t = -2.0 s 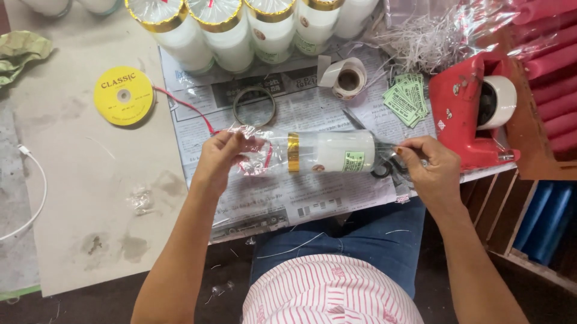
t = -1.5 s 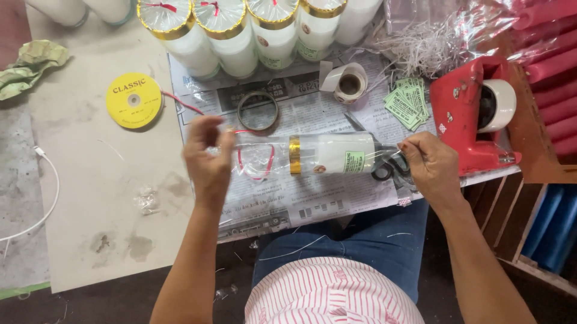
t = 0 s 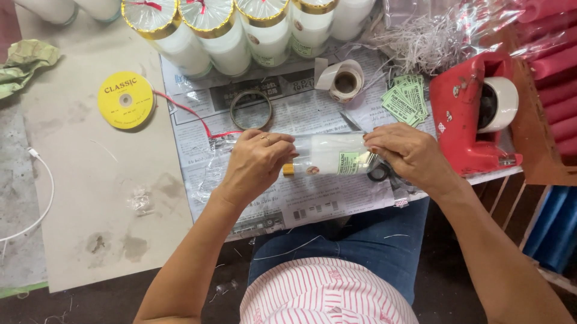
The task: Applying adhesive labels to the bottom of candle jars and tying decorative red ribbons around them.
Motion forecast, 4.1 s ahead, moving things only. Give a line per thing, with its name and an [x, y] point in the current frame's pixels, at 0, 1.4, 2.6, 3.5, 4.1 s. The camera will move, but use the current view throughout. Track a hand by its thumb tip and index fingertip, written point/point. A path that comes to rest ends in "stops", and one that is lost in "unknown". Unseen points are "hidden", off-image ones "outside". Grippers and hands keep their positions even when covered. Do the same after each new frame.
left hand: [296, 154]/[292, 153] [289, 155]/[280, 161] [300, 183]/[303, 149] [297, 176]/[298, 149] [296, 178]/[298, 147]
right hand: [370, 149]/[365, 145] [360, 150]/[362, 149] [385, 132]/[386, 140] [518, 176]/[518, 173] [364, 157]/[366, 146]

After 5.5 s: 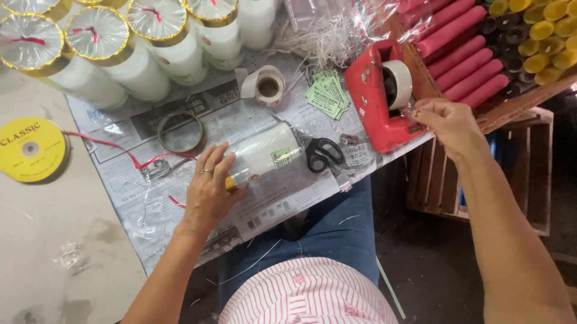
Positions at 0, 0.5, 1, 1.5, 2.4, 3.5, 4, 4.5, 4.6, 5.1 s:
white candle jar with gold rim in clear plastic wrap: [261, 155] [260, 156] [248, 159] [247, 160] [286, 137] [271, 144] [264, 147] stops
left hand: [241, 183]/[231, 158] [245, 182]/[231, 153] [239, 188]/[217, 157] [237, 190]/[192, 147] [288, 156]/[264, 110] [260, 137]/[270, 128] [269, 144]/[266, 127] [271, 142]/[268, 127] [271, 141]/[269, 127] [267, 141]/[262, 135]
right hand: [414, 116]/[414, 118] [382, 165]/[383, 167] [232, 179]/[227, 169] [220, 150]/[227, 131] [273, 168]/[288, 130] [274, 151]/[270, 145] [359, 109]/[355, 102] [416, 114]/[412, 109] [430, 116]/[428, 111] [358, 160]/[352, 155]

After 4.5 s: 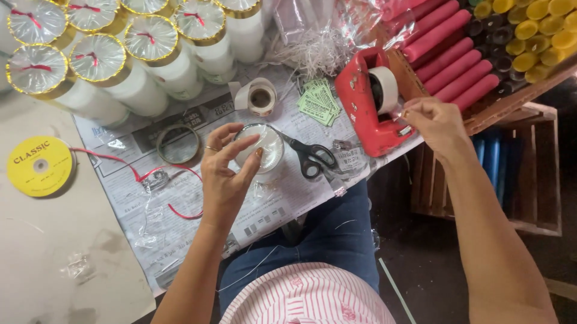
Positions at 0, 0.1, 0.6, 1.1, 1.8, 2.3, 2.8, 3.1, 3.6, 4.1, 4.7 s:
white candle jar with gold rim in clear plastic wrap: [260, 152] [260, 152] [258, 155] [252, 150] [255, 155] [259, 156] [257, 157] [256, 155] [257, 156] [262, 167] [265, 160]
left hand: [261, 151]/[258, 136] [261, 150]/[259, 136] [258, 150]/[253, 144] [249, 150]/[249, 146] [250, 156]/[250, 155] [253, 155]/[251, 151] [251, 157]/[243, 145] [269, 178]/[240, 137] [266, 176]/[240, 140] [242, 187]/[270, 194] [292, 185]/[266, 154]
right hand: [405, 118]/[402, 113] [419, 120]/[417, 115] [349, 165]/[344, 161] [260, 155]/[263, 147] [378, 94]/[373, 92] [421, 119]/[420, 116] [367, 169]/[364, 168] [290, 169]/[286, 160] [254, 157]/[253, 134] [247, 131]/[241, 142] [270, 192]/[283, 131]

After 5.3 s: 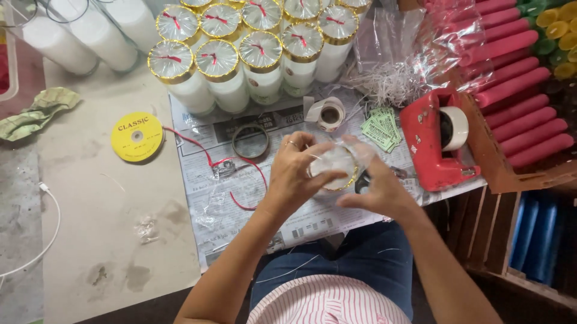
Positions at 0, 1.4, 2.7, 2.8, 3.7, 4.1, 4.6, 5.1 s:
left hand: [345, 176]/[334, 147] [358, 103]/[360, 102] [377, 87]/[386, 96] [382, 102]/[391, 105] [299, 174]/[299, 112] [338, 162]/[337, 152] [349, 179]/[334, 126] [344, 164]/[341, 161]
right hand: [334, 210]/[345, 143] [384, 101]/[392, 79] [473, 97]/[404, 129] [493, 111]/[414, 140] [374, 182]/[381, 149] [321, 178]/[333, 165] [324, 160]/[323, 157] [344, 161]/[343, 157]

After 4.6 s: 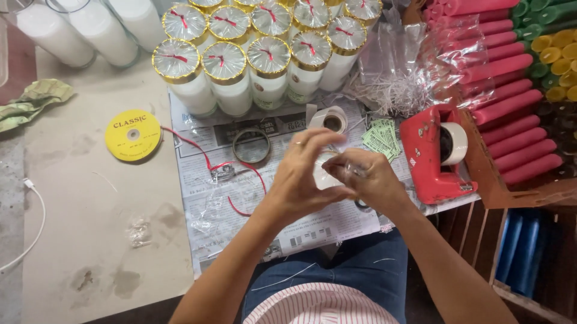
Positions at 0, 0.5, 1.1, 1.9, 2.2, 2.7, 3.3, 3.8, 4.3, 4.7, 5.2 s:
white candle jar with gold rim in clear plastic wrap: [329, 176] [334, 182] [334, 179] [335, 180] [334, 179] [333, 180] [333, 178] [333, 178] [334, 180] [336, 179] [456, 216]
thin white tie string: hidden hidden hidden [359, 169] [340, 147] [340, 142] [340, 136] hidden hidden hidden hidden
left hand: [355, 193]/[342, 139] [348, 176]/[345, 172] [345, 176]/[338, 174] [345, 173]/[342, 174] [345, 172]/[338, 177] [343, 173]/[335, 184] [340, 172]/[334, 179] [339, 168]/[332, 175] [342, 171]/[335, 178] [342, 167]/[339, 174] [449, 213]/[445, 222]
right hand: [328, 171]/[327, 168] [349, 173]/[347, 169] [363, 145]/[356, 176] [368, 168]/[364, 167] [344, 144]/[349, 148] [354, 175]/[348, 176] [351, 126]/[358, 129] [340, 139]/[339, 139] [351, 164]/[350, 166] [361, 185]/[361, 198] [308, 267]/[302, 251]

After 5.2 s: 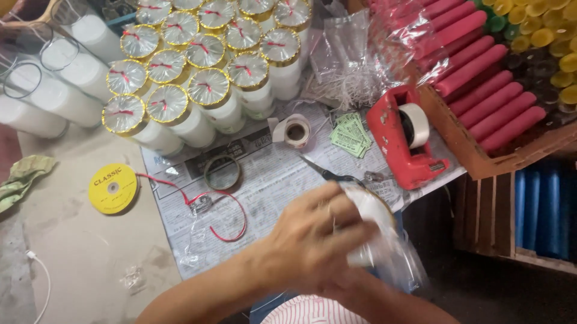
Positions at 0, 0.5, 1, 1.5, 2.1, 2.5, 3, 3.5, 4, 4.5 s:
white candle jar with gold rim in clear plastic wrap: [368, 225] [345, 274] [291, 210] [294, 203] [358, 213] [412, 282] [299, 216] [303, 208] [312, 210] [306, 207]
thin white tie string: hidden hidden [301, 190] [321, 193] [313, 194] [307, 194] [300, 195] [322, 196] [328, 220] hidden
left hand: [353, 226]/[365, 230] [343, 283]/[353, 280] [292, 201]/[297, 208] [291, 195]/[298, 199] [349, 230]/[363, 217] [379, 297]/[396, 290] [298, 208]/[303, 216] [301, 205]/[310, 207] [314, 204]/[312, 202] [303, 190]/[300, 187]
right hand: [308, 277]/[300, 262] [336, 225]/[330, 227] [304, 189]/[307, 200] [330, 187]/[330, 202] [325, 249]/[312, 242] [353, 213]/[346, 216] [302, 189]/[307, 195] [323, 182]/[325, 196] [341, 210]/[342, 223] [334, 196]/[336, 207]

